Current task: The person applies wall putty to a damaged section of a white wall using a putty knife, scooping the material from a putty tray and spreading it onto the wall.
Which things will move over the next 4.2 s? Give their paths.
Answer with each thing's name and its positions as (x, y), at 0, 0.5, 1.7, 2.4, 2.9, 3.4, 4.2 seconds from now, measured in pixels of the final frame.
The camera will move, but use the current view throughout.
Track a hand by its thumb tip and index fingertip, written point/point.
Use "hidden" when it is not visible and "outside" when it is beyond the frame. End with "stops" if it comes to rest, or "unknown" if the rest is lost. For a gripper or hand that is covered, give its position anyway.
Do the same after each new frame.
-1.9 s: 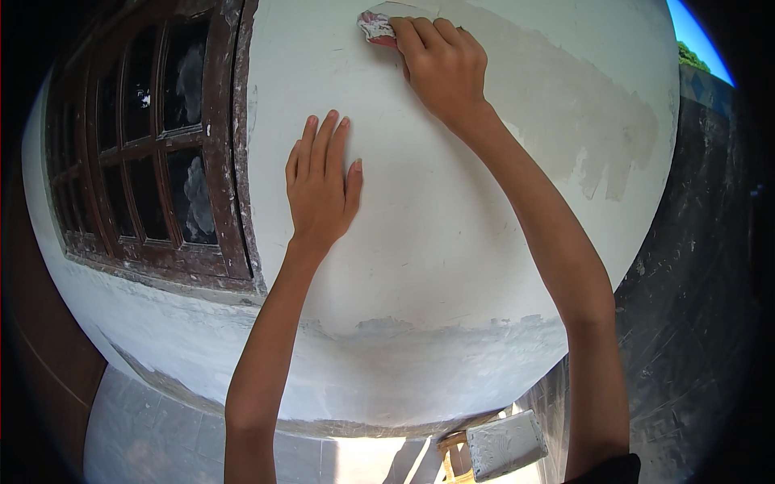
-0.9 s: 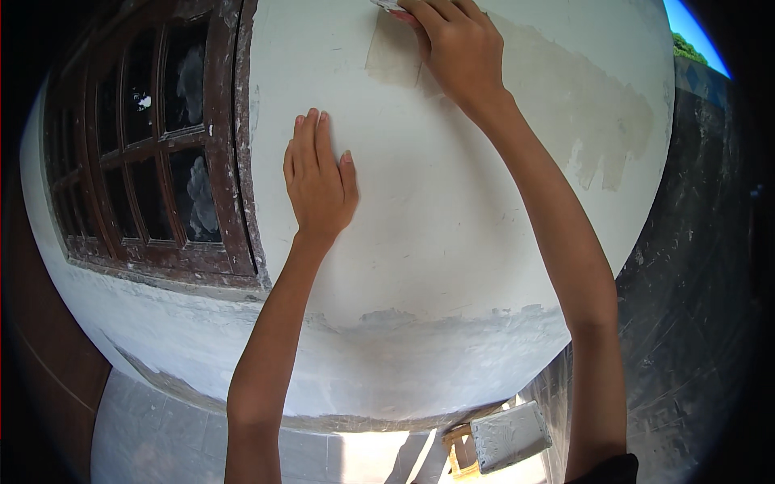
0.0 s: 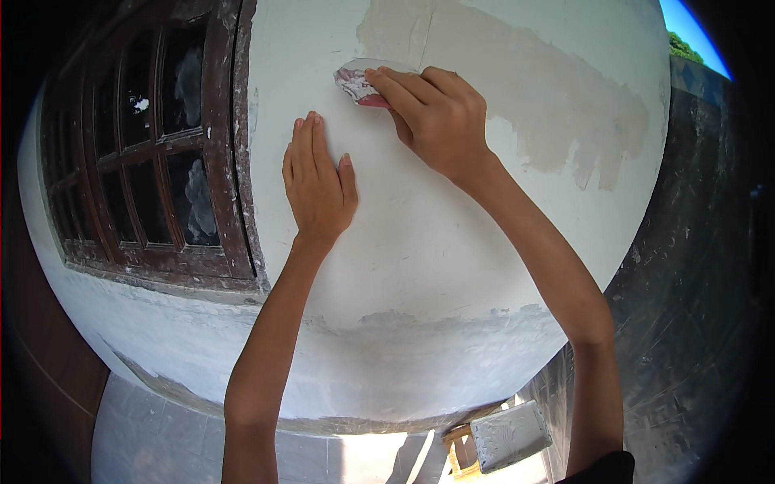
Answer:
red plastic putty scraper: (371, 82) (383, 75) (393, 104) (477, 52) (425, 45) (411, 29) (427, 15)
right hand: (388, 92)/(382, 77) (393, 97)/(383, 74) (390, 124)/(396, 109) (477, 43)/(488, 62) (426, 31)/(454, 50) (417, 15)/(437, 28) (429, 5)/(450, 26)

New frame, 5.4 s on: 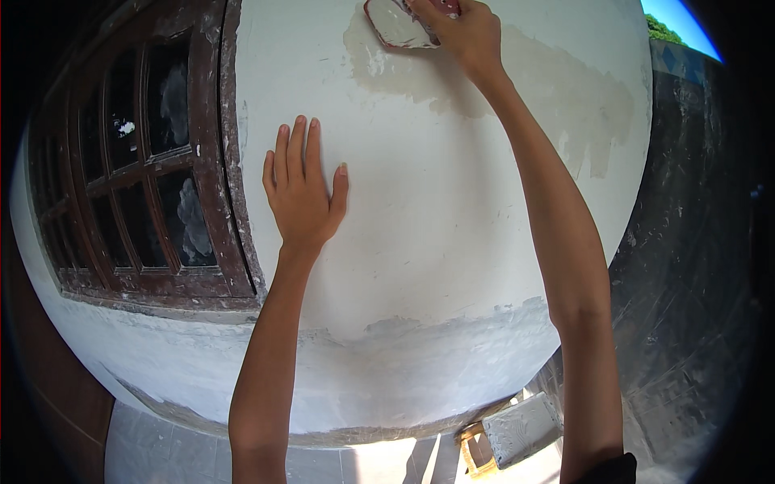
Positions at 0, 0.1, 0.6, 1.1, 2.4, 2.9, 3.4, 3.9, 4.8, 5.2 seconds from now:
red plastic putty scraper: (406, 18) (401, 14) (431, 24) (504, 28) (501, 29) (490, 28) (401, 28) (533, 41) (410, 26) (508, 38)
right hand: outside/(435, 17) outside/(422, 11) (440, 7)/(453, 24) (500, 13)/(505, 32) (497, 14)/(510, 34) (493, 21)/(506, 41) (407, 13)/(422, 32) (526, 33)/(538, 51) (409, 12)/(425, 27) (508, 27)/(513, 47)

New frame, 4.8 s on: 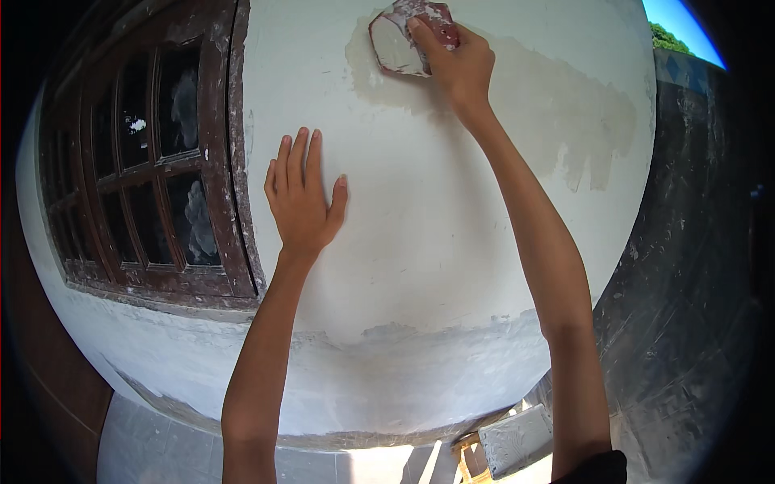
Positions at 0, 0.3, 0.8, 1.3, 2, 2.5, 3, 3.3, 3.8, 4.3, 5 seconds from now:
red plastic putty scraper: (411, 39) (508, 50) (413, 69) (422, 49) (426, 16) (515, 37) (493, 67) (530, 100) (546, 250) (566, 362) (529, 432)
right hand: (409, 26)/(426, 40) (508, 39)/(514, 59) (417, 57)/(434, 77) (433, 35)/(442, 52) (432, 4)/(442, 27) (510, 22)/(516, 43) (488, 57)/(500, 80) (536, 91)/(541, 102) (560, 222)/(557, 241) (572, 358)/(570, 356) (529, 430)/(533, 430)

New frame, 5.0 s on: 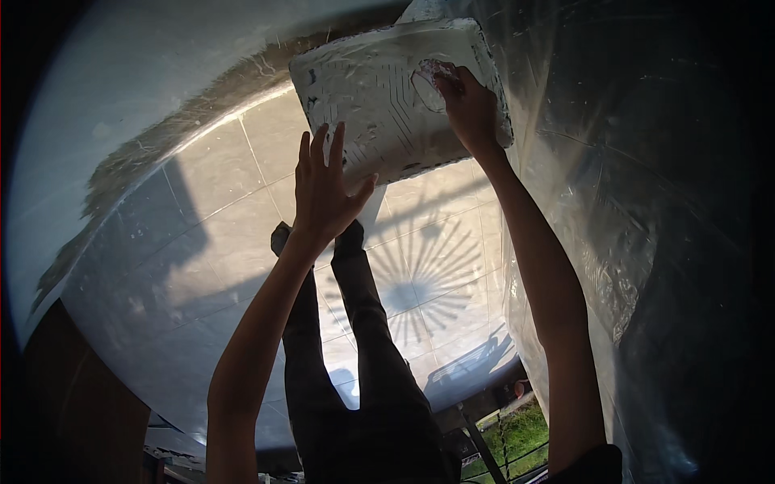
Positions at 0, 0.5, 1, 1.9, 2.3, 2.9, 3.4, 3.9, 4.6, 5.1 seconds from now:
red plastic putty scraper: (436, 82) (413, 92) (405, 156) (403, 163) (415, 147) (441, 106) hidden hidden hidden hidden
left hand: (369, 177)/(338, 122) (376, 192)/(326, 138) (376, 190)/(322, 137) (378, 189)/(322, 135) (380, 190)/(324, 134) (354, 168)/(297, 117) unknown
right hand: (437, 78)/(447, 78) (420, 96)/(422, 92) (415, 155)/(418, 153) (406, 162)/(406, 150) (411, 140)/(407, 128) (433, 88)/(429, 95) unknown

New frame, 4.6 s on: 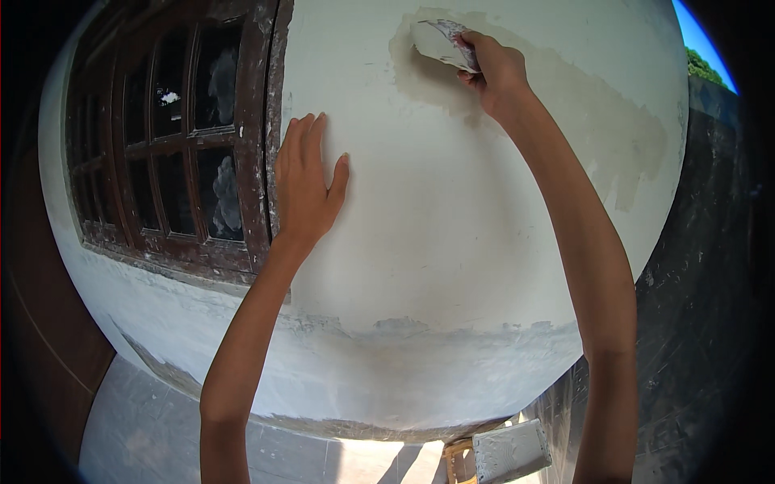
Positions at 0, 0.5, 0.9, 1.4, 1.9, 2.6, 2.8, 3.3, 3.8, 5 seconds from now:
red plastic putty scraper: (444, 44) (405, 8) (392, 31) (376, 63) (372, 133) (374, 94) (367, 124) (369, 78) (375, 24) (392, 77)
right hand: (464, 37)/(458, 48) outside outside (390, 76)/(383, 60) (391, 135)/(377, 120) (385, 109)/(371, 89) (385, 135)/(367, 117) (380, 98)/(370, 75) (404, 44)/(388, 28) (388, 69)/(417, 76)

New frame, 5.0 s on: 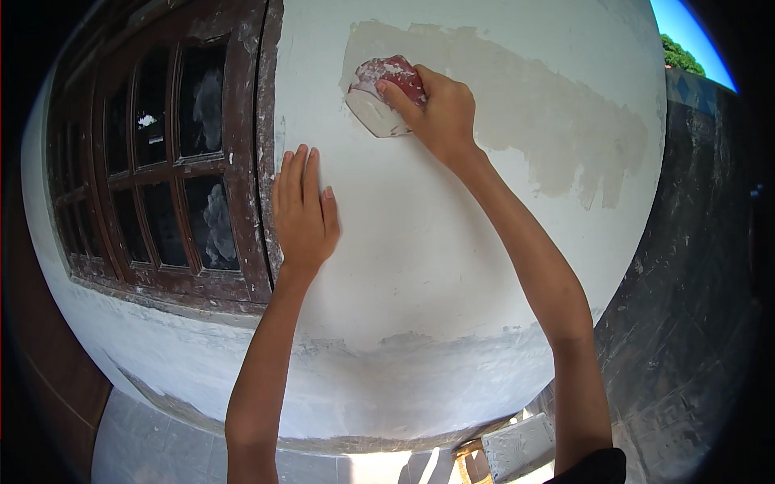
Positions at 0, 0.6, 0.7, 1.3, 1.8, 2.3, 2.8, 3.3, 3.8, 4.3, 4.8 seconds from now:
red plastic putty scraper: (385, 96) (375, 81) (406, 64) (391, 62) (389, 37) (431, 37) (535, 70) (488, 83) (384, 81) (444, 70) (535, 84)
right hand: (382, 87)/(409, 93) (376, 69)/(402, 74) (409, 53)/(431, 66) (390, 50)/(416, 56) (408, 20)/(422, 28) (446, 18)/(453, 39) (536, 58)/(535, 73) (487, 71)/(492, 91) (391, 69)/(408, 87) (458, 57)/(458, 74) (537, 67)/(537, 86)

